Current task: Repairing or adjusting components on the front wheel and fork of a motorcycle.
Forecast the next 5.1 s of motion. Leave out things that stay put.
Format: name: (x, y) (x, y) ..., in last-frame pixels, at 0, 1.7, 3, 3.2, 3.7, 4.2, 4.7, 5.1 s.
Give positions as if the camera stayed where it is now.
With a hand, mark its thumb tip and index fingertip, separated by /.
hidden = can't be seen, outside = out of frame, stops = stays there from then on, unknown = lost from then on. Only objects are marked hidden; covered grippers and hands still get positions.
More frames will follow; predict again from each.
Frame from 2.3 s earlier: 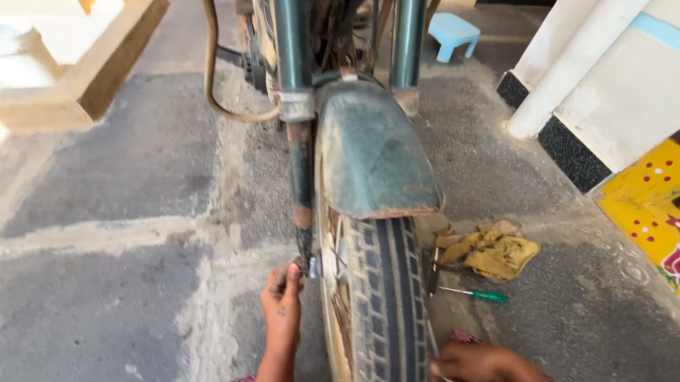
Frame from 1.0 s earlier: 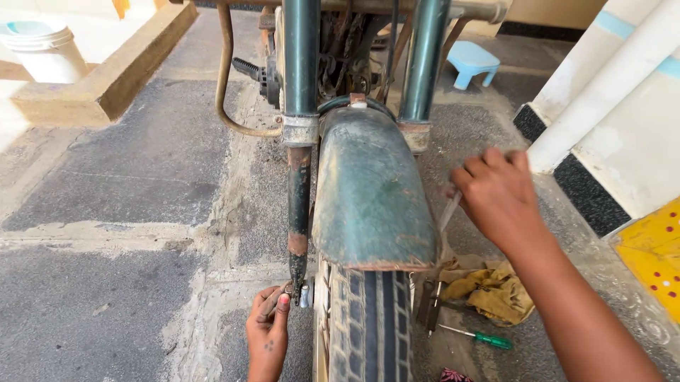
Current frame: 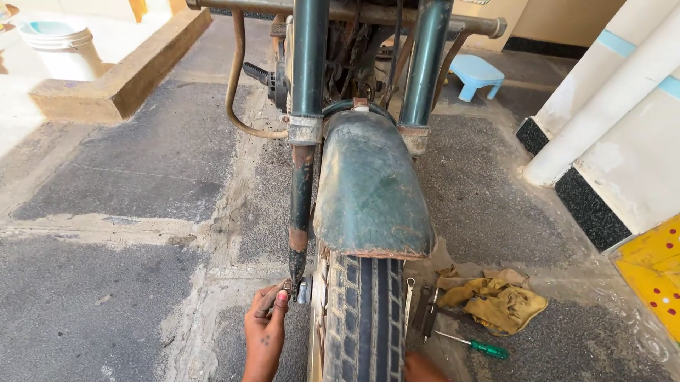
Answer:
large offset ring spanner: hidden hidden (449, 350) (448, 355) (445, 342) (426, 337) (431, 326) (431, 326)

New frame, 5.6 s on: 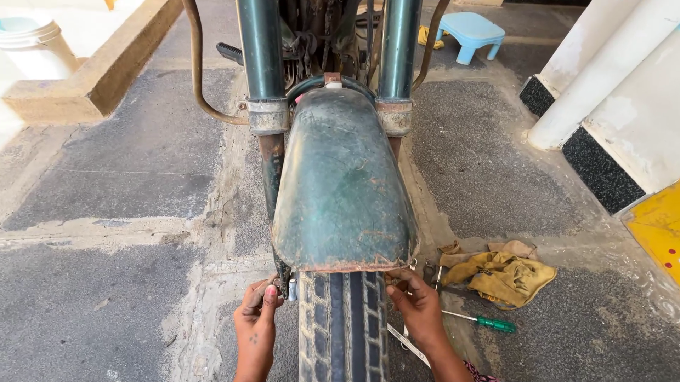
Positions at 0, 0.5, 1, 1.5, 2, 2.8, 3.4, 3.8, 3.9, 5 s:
right hand: (388, 288)/(389, 274) (388, 279)/(389, 287) (398, 286)/(397, 279) (401, 276)/(392, 297) (415, 277)/(397, 292) (418, 279)/(393, 286) (414, 277)/(392, 288) (408, 279)/(390, 292) (397, 289)/(389, 281) (391, 285)/(392, 287)

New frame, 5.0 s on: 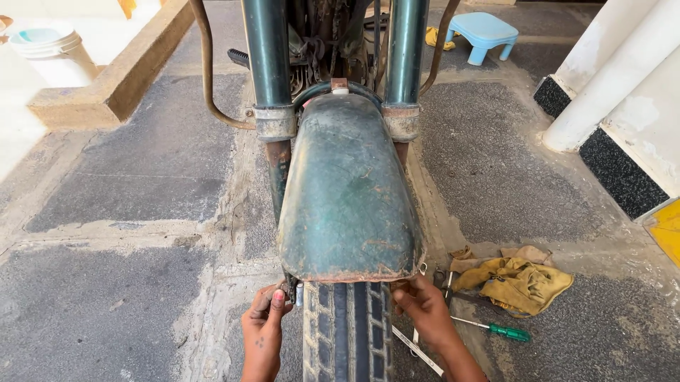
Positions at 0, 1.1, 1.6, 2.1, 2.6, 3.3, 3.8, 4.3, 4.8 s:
right hand: (399, 289)/(400, 291) (399, 279)/(394, 296) (397, 285)/(399, 289) (400, 301)/(403, 292) (398, 289)/(399, 306) (400, 283)/(395, 299) (399, 292)/(402, 291) (393, 296)/(399, 291) (396, 287)/(400, 301)

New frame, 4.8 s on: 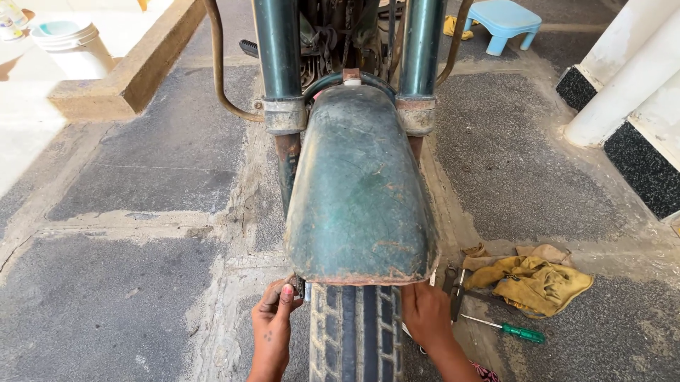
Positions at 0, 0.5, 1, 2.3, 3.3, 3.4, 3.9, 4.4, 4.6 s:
right hand: (405, 282)/(409, 297) (405, 285)/(411, 287) (406, 281)/(406, 303) (405, 291)/(410, 283) (407, 290)/(414, 306) (406, 287)/(409, 313) (405, 295)/(414, 296) (403, 291)/(413, 299) (401, 287)/(408, 284)

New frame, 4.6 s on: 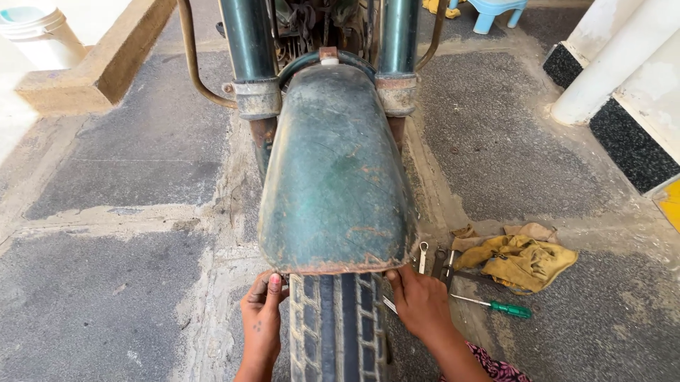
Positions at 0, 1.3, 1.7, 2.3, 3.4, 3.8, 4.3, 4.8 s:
large offset ring spanner: (393, 308) (403, 348) (417, 340) outside (404, 371) (401, 375) (446, 381) (472, 365)
left hand: (276, 277)/(286, 273) (275, 272)/(279, 262) (278, 276)/(277, 259) (278, 281)/(274, 259) (279, 279)/(274, 262) (279, 280)/(276, 263) (281, 282)/(281, 266) (285, 283)/(282, 269)
right hand: (391, 272)/(399, 269) (399, 319)/(404, 315) (412, 287)/(412, 287) (417, 302)/(415, 308) (414, 305)/(411, 309) (413, 305)/(409, 308) (454, 303)/(449, 284) (466, 298)/(473, 279)

